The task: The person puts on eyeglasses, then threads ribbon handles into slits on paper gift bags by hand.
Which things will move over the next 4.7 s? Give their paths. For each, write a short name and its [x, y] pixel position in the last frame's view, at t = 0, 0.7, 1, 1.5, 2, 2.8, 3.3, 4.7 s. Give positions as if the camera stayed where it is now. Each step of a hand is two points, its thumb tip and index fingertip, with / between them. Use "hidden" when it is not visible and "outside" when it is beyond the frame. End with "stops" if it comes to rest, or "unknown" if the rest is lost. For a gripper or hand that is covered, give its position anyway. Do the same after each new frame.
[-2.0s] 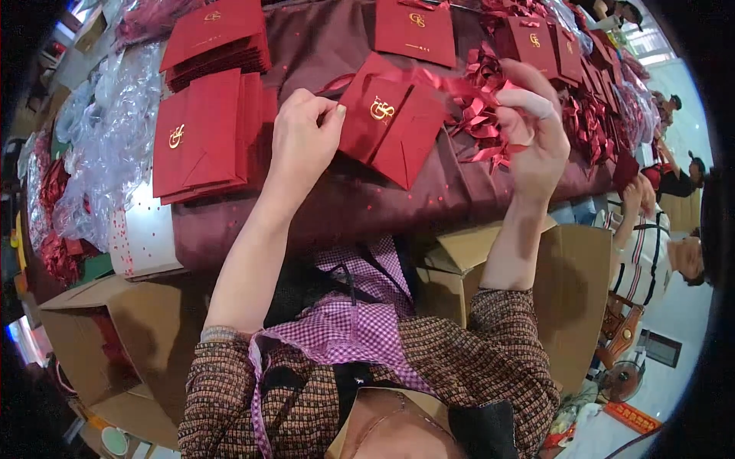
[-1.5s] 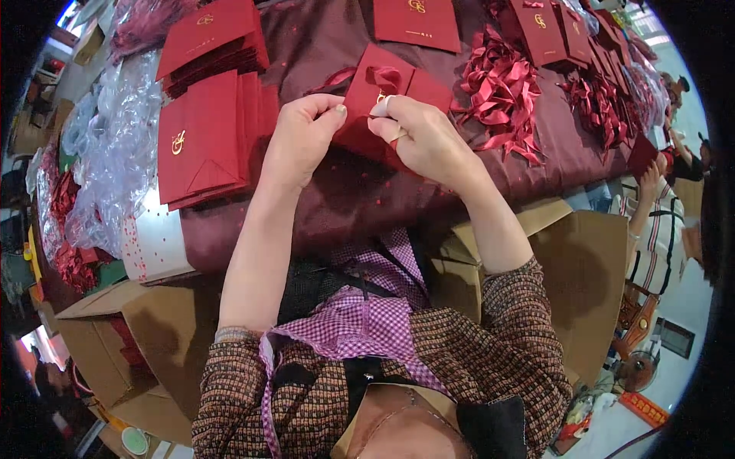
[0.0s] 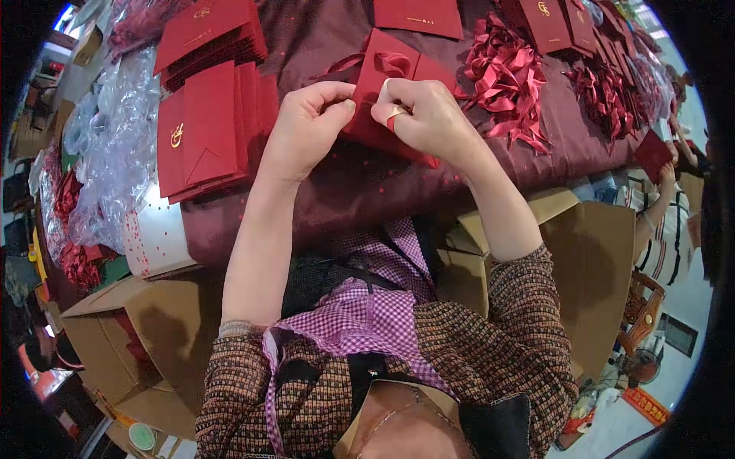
red paper gift bag: [396, 86] [404, 86] [411, 112] [421, 171] [442, 139] [420, 137] [413, 136] [375, 100]
red satin ribbon: [390, 63] [402, 62] [411, 116] [396, 130] [416, 81] [413, 94] [401, 92] [344, 55]
left hand: [352, 104]/[363, 93] [370, 112]/[377, 102] [377, 117]/[378, 111] [352, 92]/[363, 100] [378, 98]/[389, 97] [367, 92]/[390, 91] [365, 92]/[386, 86] [314, 65]/[329, 64]
right hand: [381, 109]/[387, 110] [399, 116]/[406, 113] [403, 104]/[393, 78] [429, 146]/[432, 137] [450, 93]/[448, 88] [446, 99]/[459, 82] [435, 112]/[446, 87] [432, 135]/[416, 84]

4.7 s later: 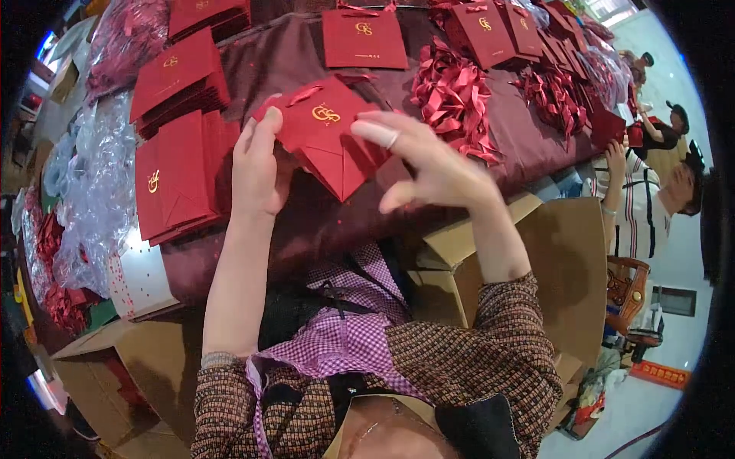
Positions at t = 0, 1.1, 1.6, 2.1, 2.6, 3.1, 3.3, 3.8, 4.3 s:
red paper gift bag: [331, 135] [335, 153] [331, 161] [332, 166] [336, 170] [346, 166] [352, 167] [356, 180] [359, 182]
red satin ribbon: [301, 96] [300, 103] [296, 100] [302, 95] [304, 98] [317, 96] [321, 95] hidden hidden
red satin ribbon: hidden [430, 116] [414, 116] [413, 118] [407, 119] [384, 175] [392, 176] [397, 185] [327, 120]
left hand: [275, 107]/[288, 105] [289, 123]/[288, 109] [292, 124]/[292, 110] [299, 124]/[300, 113] [302, 126]/[305, 117] [309, 132]/[316, 119] [314, 133]/[321, 120] [317, 134]/[321, 130] [281, 117]/[290, 119]
right hand: [386, 163]/[366, 117] [408, 86]/[405, 80] [325, 122]/[319, 112] [318, 124]/[320, 114] [318, 122]/[321, 112] [331, 123]/[333, 117] [334, 125]/[336, 119] [335, 119]/[324, 112] [395, 111]/[387, 112]

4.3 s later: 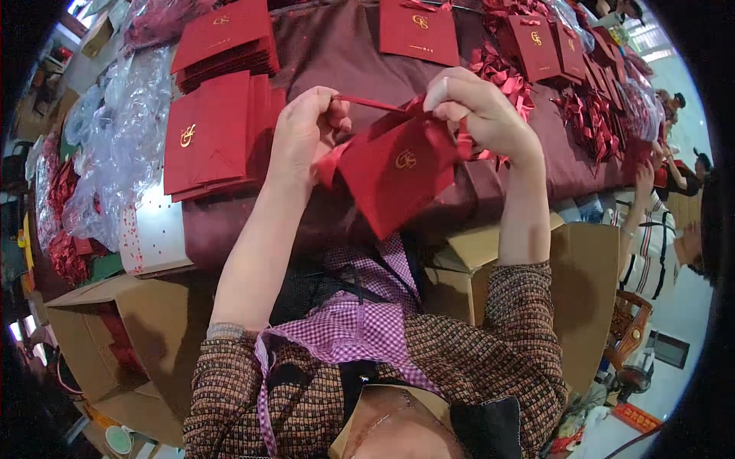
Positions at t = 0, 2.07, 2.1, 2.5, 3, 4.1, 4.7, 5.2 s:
red paper gift bag: [396, 170] [385, 127] [384, 125] [390, 109] [392, 102] [394, 104] [424, 214] [420, 178]
red satin ribbon: hidden [332, 93] [329, 93] [328, 88] [335, 83] [338, 96] [359, 188] hidden
red satin ribbon: [373, 104] [428, 71] [424, 68] [392, 69] [383, 71] [389, 76] [374, 135] [393, 103]
left hand: [326, 95]/[335, 98] [337, 111]/[332, 114] [336, 109]/[332, 113] [351, 120]/[359, 102] [354, 126]/[358, 107] [362, 137]/[367, 132] [334, 105]/[343, 113] [374, 119]/[394, 120]
right hand: [441, 106]/[434, 106] [515, 84]/[501, 56] [524, 90]/[510, 57] [436, 107]/[439, 95] [376, 128]/[385, 123] [388, 141]/[388, 123] [441, 177]/[448, 166] [422, 123]/[422, 115]

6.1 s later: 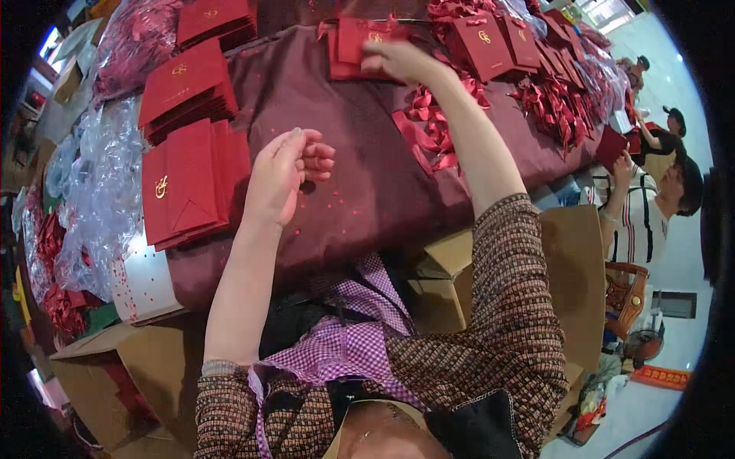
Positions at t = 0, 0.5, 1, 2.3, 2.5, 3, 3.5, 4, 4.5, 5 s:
red paper gift bag: [181, 181] [181, 181] [193, 187] [253, 178] [255, 180] [258, 181] [267, 191] stops
red satin ribbon: hidden hidden hidden [399, 125] [392, 123] [342, 210] [342, 231] [333, 231] [338, 245] [333, 244]
left hand: [287, 134]/[308, 139] [269, 185]/[267, 164] [175, 189]/[151, 185] [214, 170]/[195, 160] [223, 172]/[202, 161] [227, 166]/[210, 154] [233, 167]/[225, 151] [237, 170]/[231, 152] stops
right hand: [368, 51]/[361, 29] [419, 144]/[408, 122] [421, 142]/[410, 126] [407, 164]/[401, 155] [402, 152]/[403, 142] [305, 162]/[287, 150] [262, 156]/[263, 149] [260, 154]/[267, 150] [255, 164]/[263, 156] [254, 162]/[266, 158]

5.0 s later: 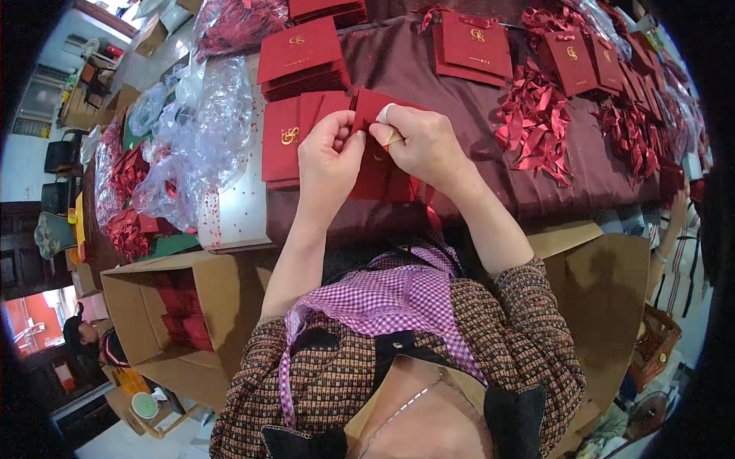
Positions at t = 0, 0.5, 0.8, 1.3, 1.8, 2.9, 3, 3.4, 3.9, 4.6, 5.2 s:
red paper gift bag: [388, 151] [399, 150] [393, 154] [400, 169] [402, 158] [384, 134] [387, 133] [388, 129] [390, 128] [395, 145] [403, 167]
red satin ribbon: [431, 207] [433, 192] [433, 184] [446, 181] [372, 109] [373, 110] [378, 110] [381, 102] [382, 101] [351, 111] [370, 117]
left hand: [360, 133]/[357, 116] [368, 135]/[370, 117] [367, 133]/[373, 117] [369, 135]/[372, 131] [329, 131]/[323, 118] [345, 133]/[345, 128] [345, 136]/[347, 129] [348, 146]/[351, 130] [354, 148]/[355, 134] [372, 147]/[375, 131] [368, 154]/[371, 145]
right hand: [379, 125]/[389, 125] [385, 120]/[396, 120] [392, 129]/[398, 129] [397, 120]/[382, 113] [422, 104]/[410, 100] [427, 154]/[416, 147] [423, 149]/[410, 140] [386, 152]/[380, 144] [379, 140]/[377, 134] [393, 139]/[399, 132] [391, 137]/[378, 128]

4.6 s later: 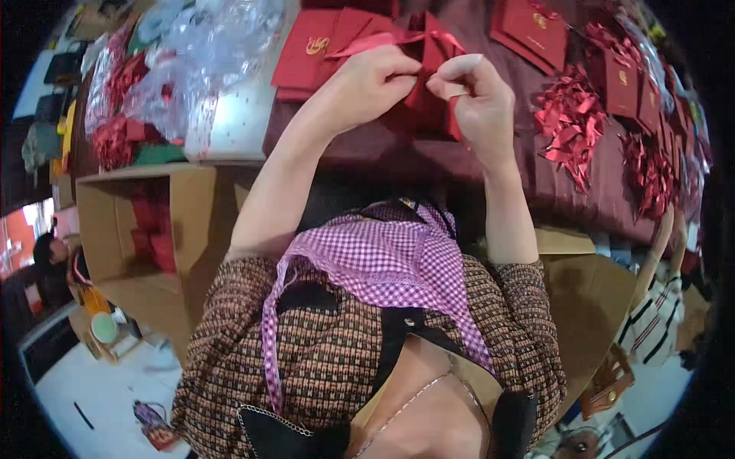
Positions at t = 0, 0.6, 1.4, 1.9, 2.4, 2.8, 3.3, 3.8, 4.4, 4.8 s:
red paper gift bag: [434, 86] [437, 111] [431, 119] [448, 99] [419, 85] [430, 88] [430, 97] [432, 99] [436, 102] [437, 106]
red satin ribbon: [396, 38] [416, 50] [421, 48] [401, 38] [370, 29] [374, 29] [377, 36] [380, 39] [384, 40] [390, 40]
red satin ribbon: hidden hidden hidden hidden [552, 108] [536, 104] [521, 103] [520, 96] [519, 91] [521, 90]
left hand: [408, 81]/[415, 67] [402, 87]/[406, 80] [380, 76]/[402, 58] [405, 75]/[402, 58] [383, 53]/[379, 53] [392, 57]/[398, 46] [398, 65]/[401, 54] [401, 70]/[402, 56] [402, 73]/[406, 56] [404, 73]/[416, 57]
right hand: [433, 79]/[443, 74] [433, 76]/[424, 62] [444, 82]/[441, 77] [511, 76]/[520, 61] [557, 101]/[562, 100] [546, 85]/[551, 74] [433, 77]/[432, 67] [432, 70]/[436, 67] [430, 75]/[439, 73] [437, 75]/[438, 78]

